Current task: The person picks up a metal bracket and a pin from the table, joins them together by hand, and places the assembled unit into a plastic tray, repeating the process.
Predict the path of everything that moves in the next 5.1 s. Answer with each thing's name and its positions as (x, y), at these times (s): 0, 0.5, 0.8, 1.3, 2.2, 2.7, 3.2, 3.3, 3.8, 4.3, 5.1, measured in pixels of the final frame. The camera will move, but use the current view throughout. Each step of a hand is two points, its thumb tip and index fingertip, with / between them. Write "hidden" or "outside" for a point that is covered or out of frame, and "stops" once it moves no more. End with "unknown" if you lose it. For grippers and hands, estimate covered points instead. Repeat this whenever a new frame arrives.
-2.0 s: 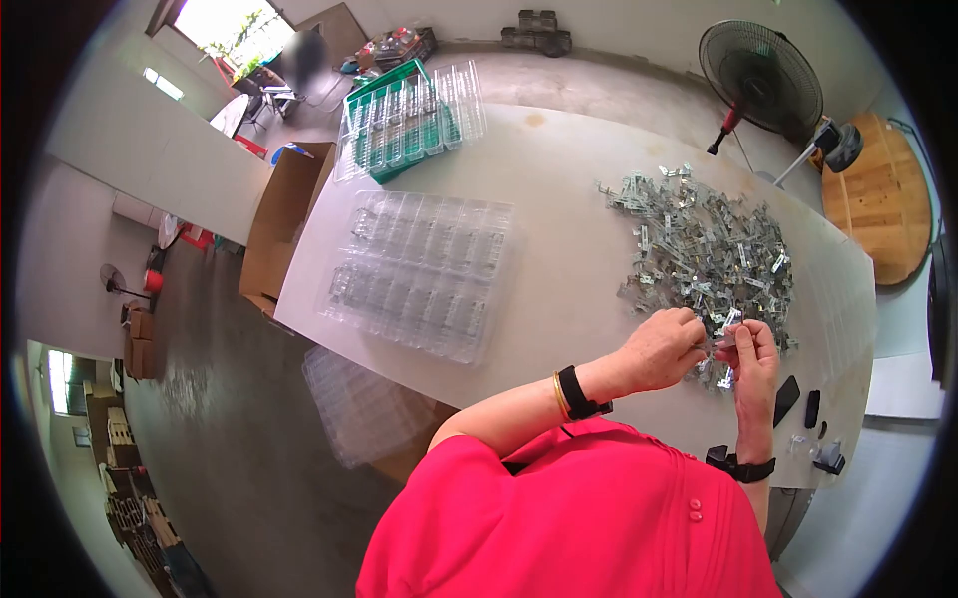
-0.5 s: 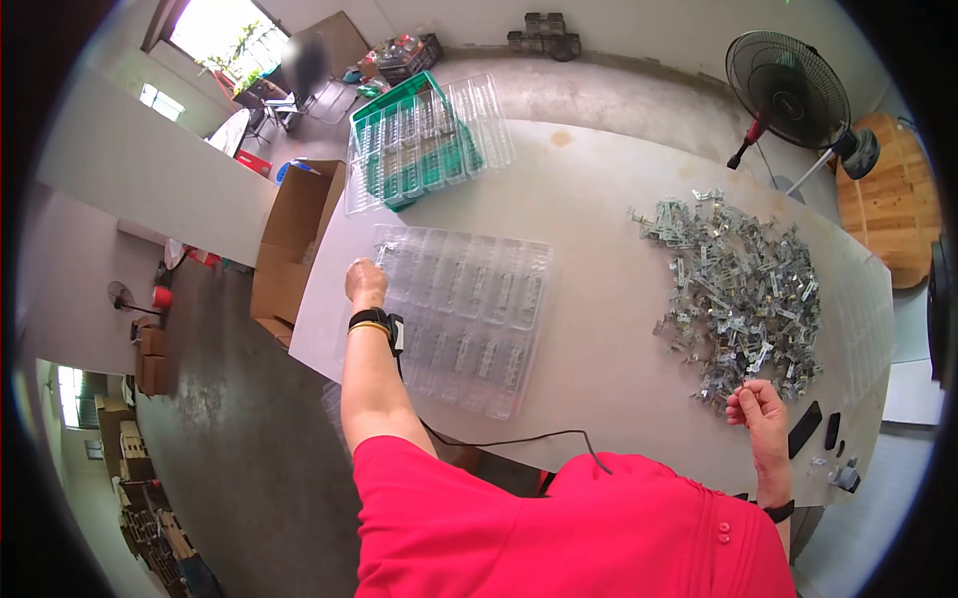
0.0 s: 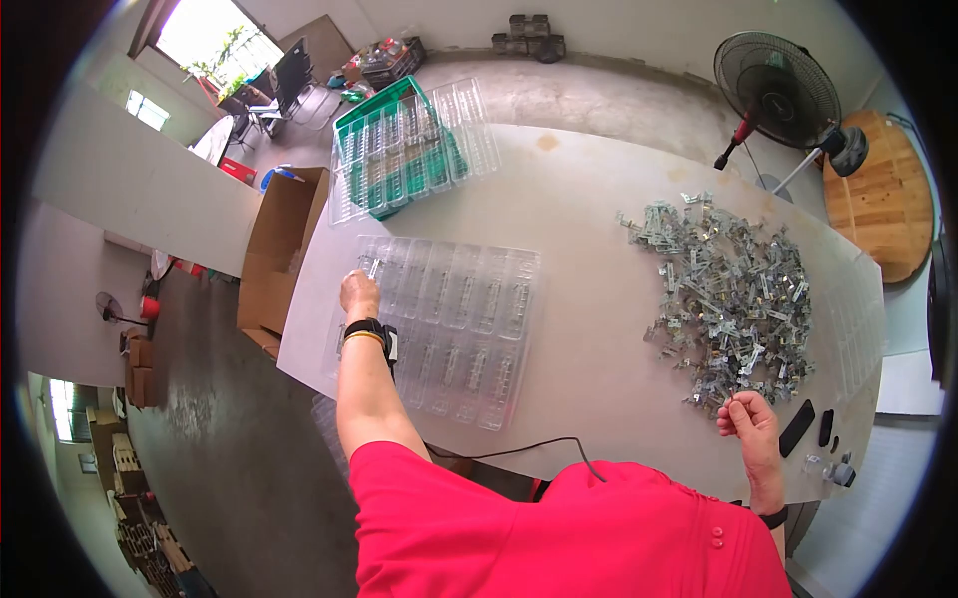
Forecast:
silver metal bracket: hidden hidden hidden hidden (673, 348) (701, 370) (752, 411) (753, 412) (754, 405) (752, 401) (750, 423)
left hand: (372, 279)/(363, 281) (367, 288)/(366, 287) (376, 272)/(369, 273) (668, 336)/(667, 329) (656, 357)/(664, 351) (693, 379)/(691, 368) (743, 416)/(741, 410) (743, 415)/(741, 410) (749, 399)/(739, 412) (749, 391)/(741, 407) (746, 422)/(734, 422)
right hand: (735, 402)/(729, 403) (733, 409)/(728, 409) (741, 414)/(733, 415) (757, 407)/(748, 409) unknown

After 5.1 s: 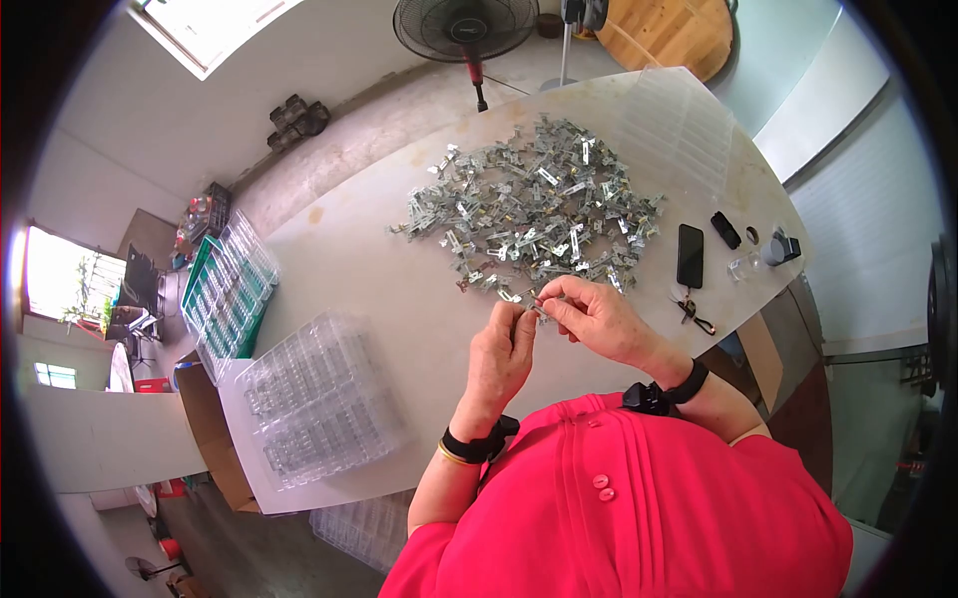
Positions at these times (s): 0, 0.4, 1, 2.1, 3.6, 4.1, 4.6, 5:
left hand: (530, 312)/(522, 320) (537, 323)/(531, 325) (510, 299)/(520, 311) (522, 315)/(528, 332) (516, 301)/(522, 292) (515, 311)/(519, 299) (532, 327)/(530, 312) (547, 322)/(537, 311)
right hand: (549, 305)/(543, 303) (561, 289)/(561, 287) (554, 297)/(555, 299) (549, 313)/(548, 309) (539, 300)/(540, 301) (541, 303)/(545, 303) (548, 318)/(547, 307) (554, 313)/(551, 307)

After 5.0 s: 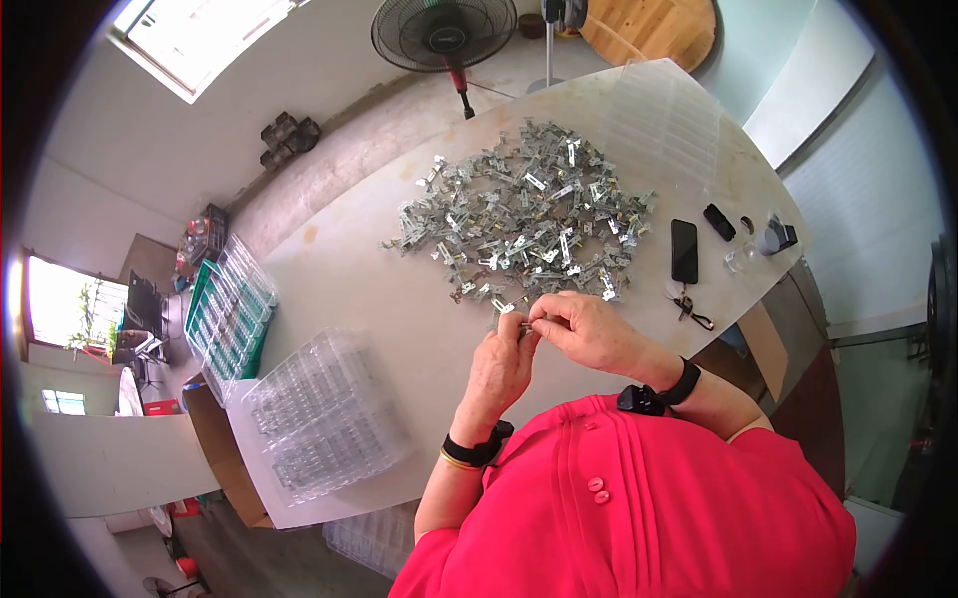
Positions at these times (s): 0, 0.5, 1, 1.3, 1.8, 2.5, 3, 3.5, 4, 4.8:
silver metal bracket: (527, 326) (517, 307) (517, 307) (520, 325) (528, 346) (534, 336) (555, 301) (555, 278) stops
left hand: (535, 333)/(524, 322) (516, 309)/(521, 309) (512, 312)/(518, 311) (516, 332)/(514, 329) (527, 359)/(515, 343) (540, 359)/(508, 303) (542, 309)/(539, 298) (556, 305)/(550, 286) (559, 300)/(541, 273) (555, 307)/(547, 284)
right hand: (540, 325)/(537, 318) (551, 290)/(553, 288) (546, 300)/(544, 295) (541, 311)/(534, 304) (532, 329)/(526, 333) (537, 319)/(535, 319) (562, 276)/(559, 281) (577, 252)/(575, 255) (578, 276)/(580, 276) (584, 266)/(586, 265)

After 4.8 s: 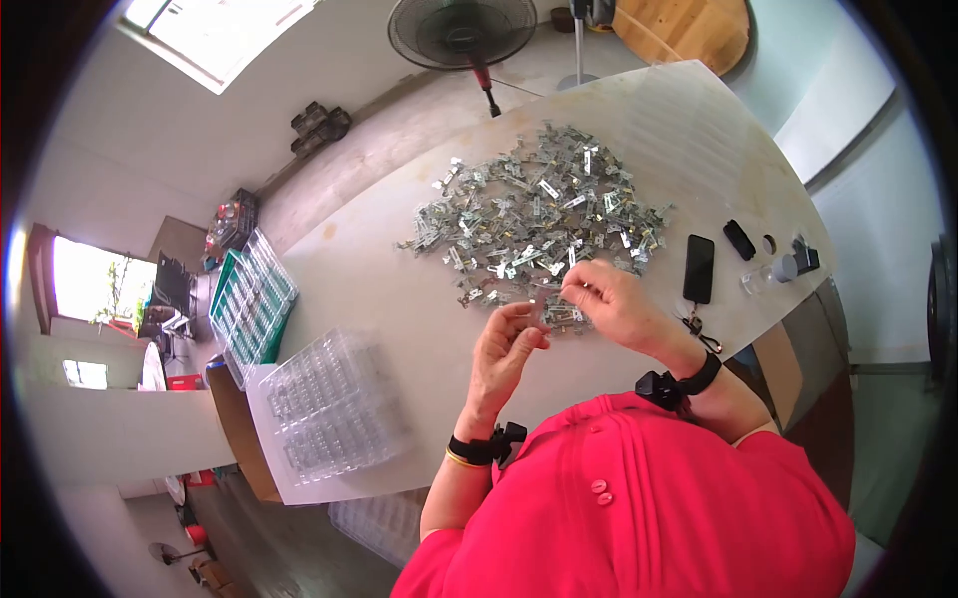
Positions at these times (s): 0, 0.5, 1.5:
silver metal bracket: (542, 302) (547, 308) (314, 346)
left hand: (538, 332)/(534, 308) (545, 333)/(534, 313) (319, 364)/(317, 366)
right hand: (568, 295)/(572, 293) (565, 278)/(560, 283) (543, 310)/(541, 314)

